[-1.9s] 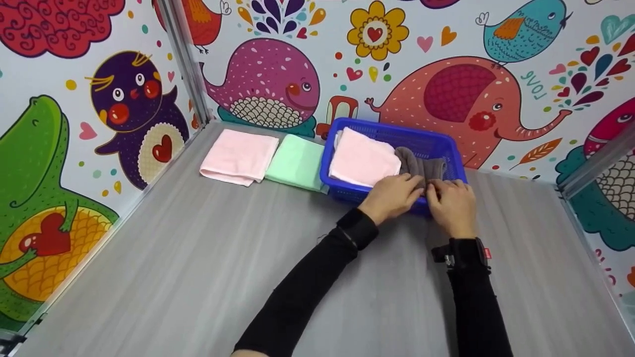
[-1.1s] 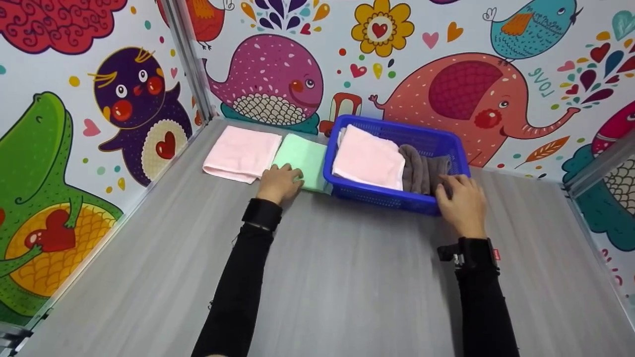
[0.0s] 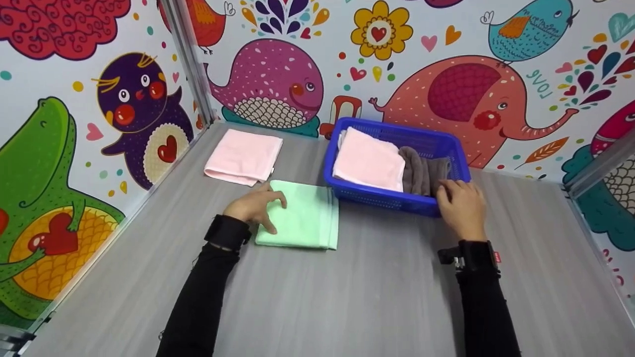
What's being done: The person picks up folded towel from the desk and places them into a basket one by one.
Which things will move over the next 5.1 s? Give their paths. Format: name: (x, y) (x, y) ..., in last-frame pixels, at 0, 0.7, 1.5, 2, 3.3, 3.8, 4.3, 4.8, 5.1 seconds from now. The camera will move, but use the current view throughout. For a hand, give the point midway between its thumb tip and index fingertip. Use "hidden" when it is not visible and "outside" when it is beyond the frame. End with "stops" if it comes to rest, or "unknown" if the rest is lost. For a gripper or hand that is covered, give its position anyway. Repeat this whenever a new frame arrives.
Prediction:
folded light green towel: (300, 215) (364, 252) (369, 252) (367, 253) (439, 167) (429, 167) stops
left hand: (279, 229) (340, 258) (349, 260) (349, 261) (417, 187) (416, 191) (419, 201) (417, 196) (341, 160)
right hand: (439, 188) (439, 189) (389, 249) (376, 255) (458, 177) (447, 187) (432, 196) stops

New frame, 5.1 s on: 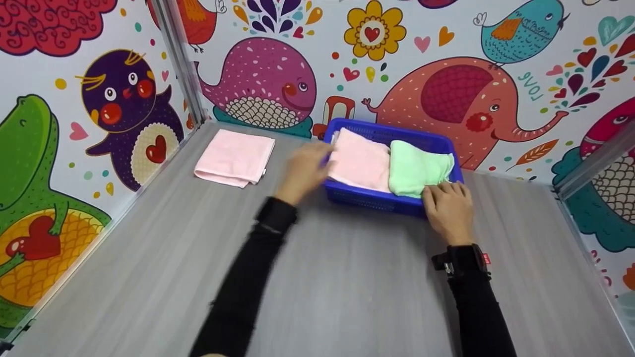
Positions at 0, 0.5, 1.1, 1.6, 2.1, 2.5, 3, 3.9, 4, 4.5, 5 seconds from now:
folded pink towel: (235, 158) (237, 156) (282, 172) (287, 175) (288, 197) (284, 231) (350, 247) (355, 253) (355, 253) (351, 254) (363, 234)
left hand: (334, 161) (236, 174) (280, 196) (281, 188) (280, 204) (271, 238) (336, 258) (333, 243) (336, 245) (335, 253) (342, 240)
right hand: (426, 193) (427, 194) (426, 194) (427, 193) (427, 194) (428, 194) (427, 194) (389, 246) (382, 248) (363, 245) (379, 222)

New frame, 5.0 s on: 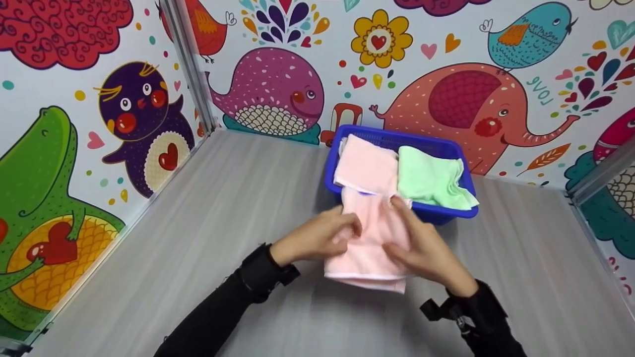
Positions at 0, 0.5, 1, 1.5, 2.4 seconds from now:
folded pink towel: (371, 240) (385, 191) (403, 163) (438, 167) (429, 174)
left hand: (350, 246) (362, 196) (377, 169) (416, 184) (420, 199)
right hand: (387, 228) (407, 185) (413, 176) (456, 178) (441, 194)

